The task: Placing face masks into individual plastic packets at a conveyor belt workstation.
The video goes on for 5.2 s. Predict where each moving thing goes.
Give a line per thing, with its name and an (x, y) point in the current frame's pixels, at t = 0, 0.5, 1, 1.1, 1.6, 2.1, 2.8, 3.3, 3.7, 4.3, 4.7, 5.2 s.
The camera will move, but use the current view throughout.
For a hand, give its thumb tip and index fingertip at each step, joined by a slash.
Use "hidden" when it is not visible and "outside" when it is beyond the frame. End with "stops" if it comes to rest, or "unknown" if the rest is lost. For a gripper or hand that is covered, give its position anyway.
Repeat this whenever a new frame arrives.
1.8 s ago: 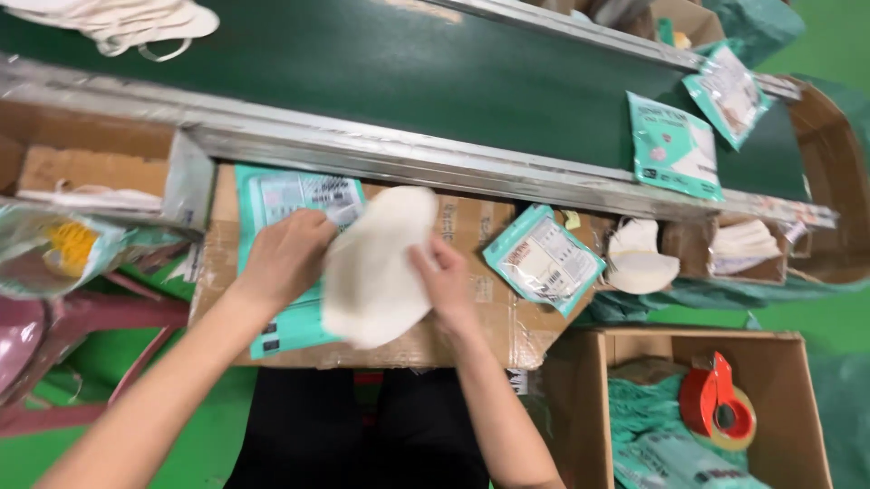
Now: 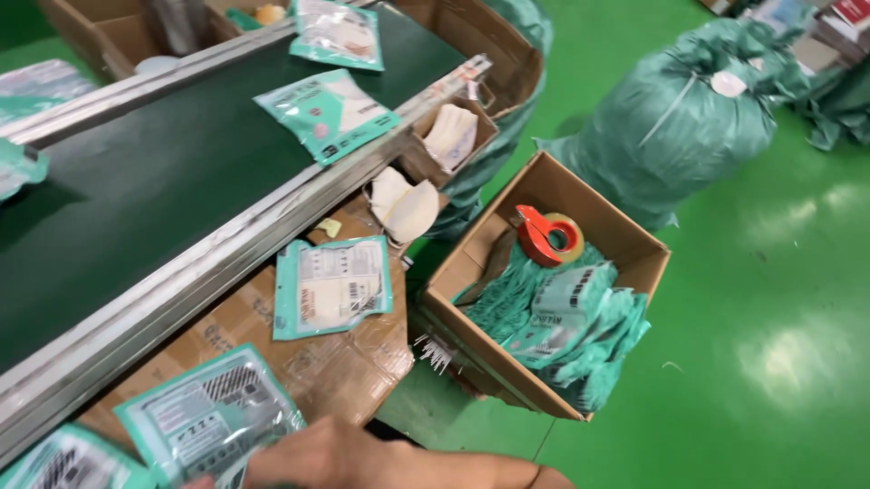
teal plastic mask packet: hidden (293, 442) outside outside (93, 247) stops
teal plastic mask packet: (333, 287) (333, 287) (333, 287) (333, 287) (343, 288) (339, 324) (279, 383) (274, 396) (258, 408) (256, 412) (270, 416) (291, 412)
stack of white face masks: hidden (302, 455) outside outside (98, 238) stops
stack of white face masks: (340, 293) (340, 293) (340, 293) (340, 293) (355, 283) (343, 316) (310, 374) (299, 385) (281, 392) (298, 393) (299, 398) (307, 400)
right hand: (270, 488)/(265, 463) (284, 418)/(283, 416) (292, 442)/(294, 431) (290, 454)/(291, 445) (322, 336)/(298, 300) (341, 382)/(318, 365) (312, 387)/(319, 385) (311, 409)/(315, 404) (311, 405)/(315, 403) (309, 401)/(309, 392) (320, 404)/(287, 379) (352, 398)/(338, 391)

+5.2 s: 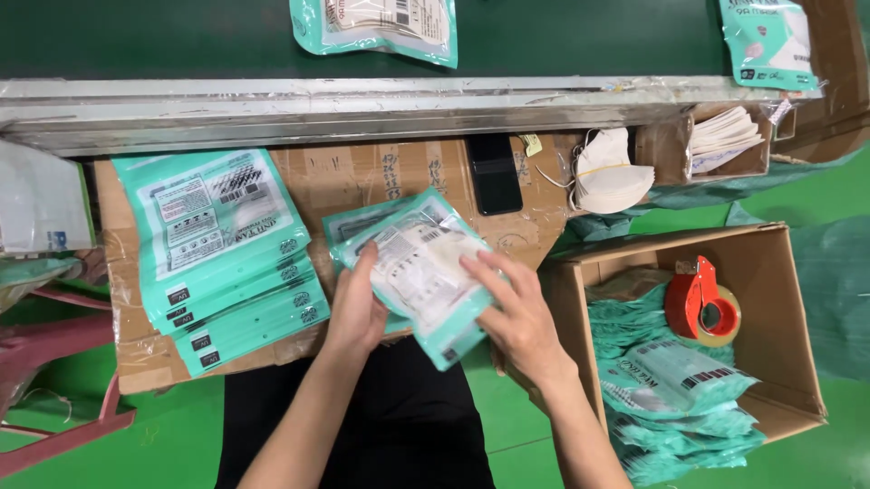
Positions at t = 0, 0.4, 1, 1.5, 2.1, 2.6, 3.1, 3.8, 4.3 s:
teal plastic mask packet: (421, 276) (444, 237) (416, 229) (400, 215) stops
stack of white face masks: (428, 274) (484, 318) (672, 349) (525, 274) (544, 272) (510, 262) (464, 272) (442, 272) (430, 274)
left hand: (369, 242)/(394, 237) (387, 200)/(394, 215) (437, 308)/(448, 262) (437, 259)/(419, 200) (491, 309)/(495, 263) (426, 285)/(426, 264) (404, 286)/(450, 271) (439, 310)/(443, 287) (433, 312)/(441, 296)
right hand: (479, 308)/(478, 295) (527, 350)/(519, 331) (608, 257)/(613, 246) (589, 261)/(586, 252) (602, 267)/(596, 254) (564, 259)/(559, 252) (471, 324)/(469, 315) (491, 302)/(533, 261) (460, 323)/(471, 303)

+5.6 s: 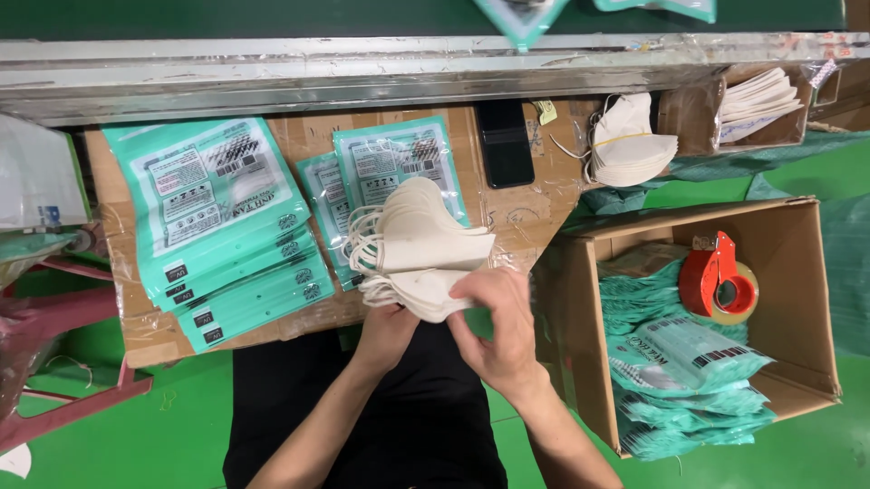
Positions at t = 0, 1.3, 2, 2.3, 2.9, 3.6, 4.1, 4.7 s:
stack of white face masks: (424, 251) (427, 262) (428, 260) (431, 253) (501, 273) (475, 255) (439, 237) (463, 246)
left hand: (428, 298)/(436, 278) (430, 303)/(429, 276) (433, 300)/(433, 275) (437, 296)/(439, 270) (404, 252)/(403, 251) (483, 296)/(483, 277) (450, 284)/(454, 270) (463, 285)/(453, 252)
right hand: (452, 304)/(464, 276) (450, 302)/(459, 275) (452, 298)/(458, 252) (472, 288)/(524, 225) (541, 274)/(531, 257) (510, 270)/(513, 247) (485, 312)/(482, 301) (519, 281)/(524, 265)

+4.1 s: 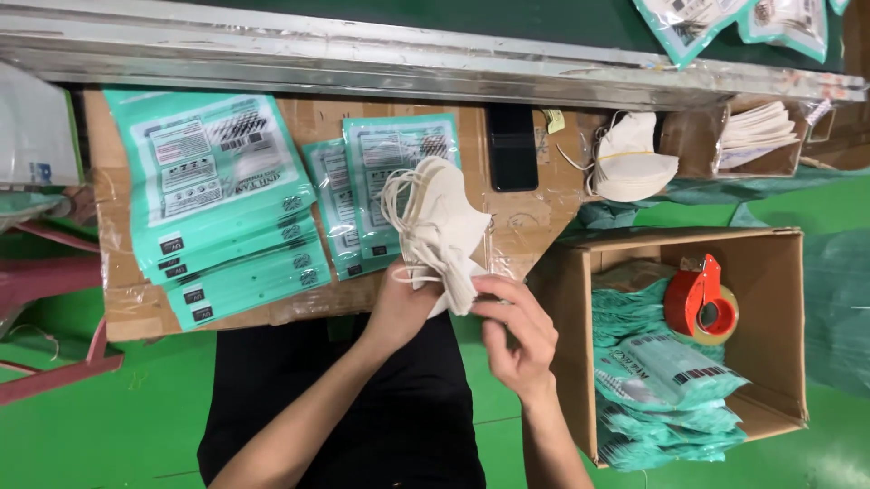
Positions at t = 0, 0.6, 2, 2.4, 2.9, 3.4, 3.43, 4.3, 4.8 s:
stack of white face masks: (442, 234) (464, 245) (494, 289) (489, 302) (450, 280) (455, 253) (452, 252) (446, 240) (444, 232)
single white face mask: hidden hidden hidden (492, 245) (614, 161) (579, 159) (577, 158) (569, 171) (569, 171)
left hand: (448, 281)/(453, 268) (462, 283)/(453, 250) (458, 321)/(465, 302) (454, 333)/(461, 319) (428, 315)/(433, 302) (433, 291)/(435, 274) (433, 290)/(434, 272) (431, 277)/(425, 251) (437, 279)/(434, 252)
right hand: (483, 310)/(482, 299) (517, 283)/(524, 267) (532, 177)/(518, 146) (517, 228)/(512, 233) (651, 121)/(650, 123) (581, 141)/(591, 118) (569, 158)/(575, 133) (477, 283)/(510, 246) (464, 278)/(491, 252)

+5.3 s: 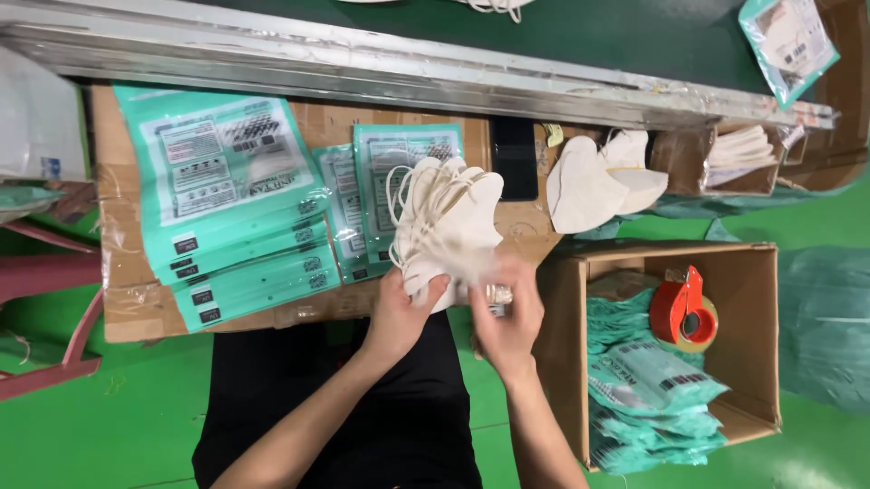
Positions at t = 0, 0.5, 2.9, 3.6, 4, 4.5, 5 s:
stack of white face masks: (449, 228) (476, 241) outside outside hidden hidden hidden
stack of white face masks: hidden hidden outside (784, 50) (484, 219) (467, 253) (454, 234)
left hand: (442, 281)/(441, 264) (444, 280)/(441, 251) outside outside (458, 268)/(476, 167) (450, 265)/(436, 190) (431, 266)/(433, 222)
right hand: (473, 284)/(485, 280) (475, 279)/(520, 241) outside/(662, 29) (768, 72)/(775, 44) (489, 238)/(498, 207) (459, 275)/(484, 225) (471, 296)/(470, 264)

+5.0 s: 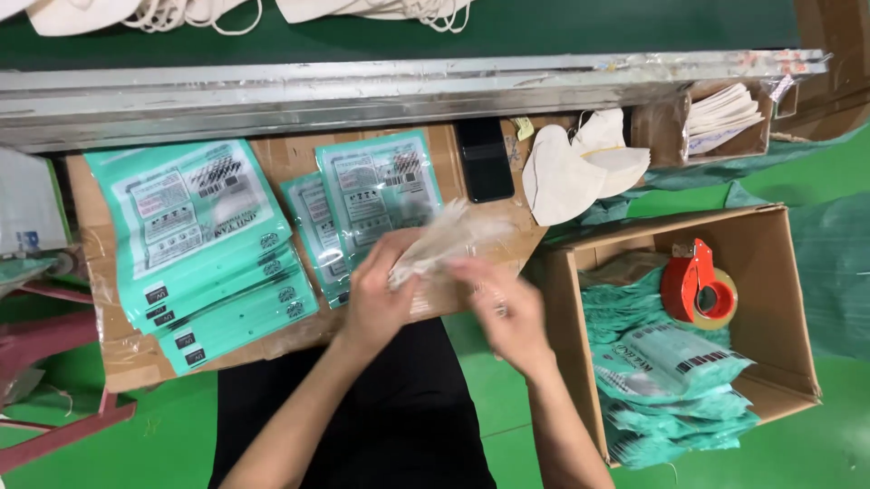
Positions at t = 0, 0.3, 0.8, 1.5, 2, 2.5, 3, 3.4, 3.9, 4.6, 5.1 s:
teal plastic mask packet: (381, 197) (381, 197) (381, 197) (382, 202) (364, 202) (429, 176) (314, 169) (403, 217) (419, 286) (444, 279) (633, 94)
stack of white face masks: (442, 242) (447, 266) (449, 283) (500, 244) (437, 251) (462, 242) (395, 226) (437, 242) (425, 300) (444, 292) (621, 108)
left hand: (425, 277)/(418, 233) (432, 290)/(405, 214) (451, 301)/(408, 218) (429, 261)/(420, 227) (401, 247)/(406, 228) (435, 264)/(426, 245) (374, 241)/(357, 225) (436, 327)/(439, 300) (365, 267)/(362, 251) (410, 264)/(410, 256) (472, 135)/(437, 41)
right hand: (468, 301)/(461, 269) (447, 287)/(486, 215) (448, 291)/(495, 221) (523, 247)/(527, 227) (451, 227)/(447, 212) (474, 238)/(483, 233) (427, 261)/(418, 246) (458, 256)/(460, 238) (499, 247)/(501, 239) (473, 253)/(477, 257) (632, 108)/(650, 98)

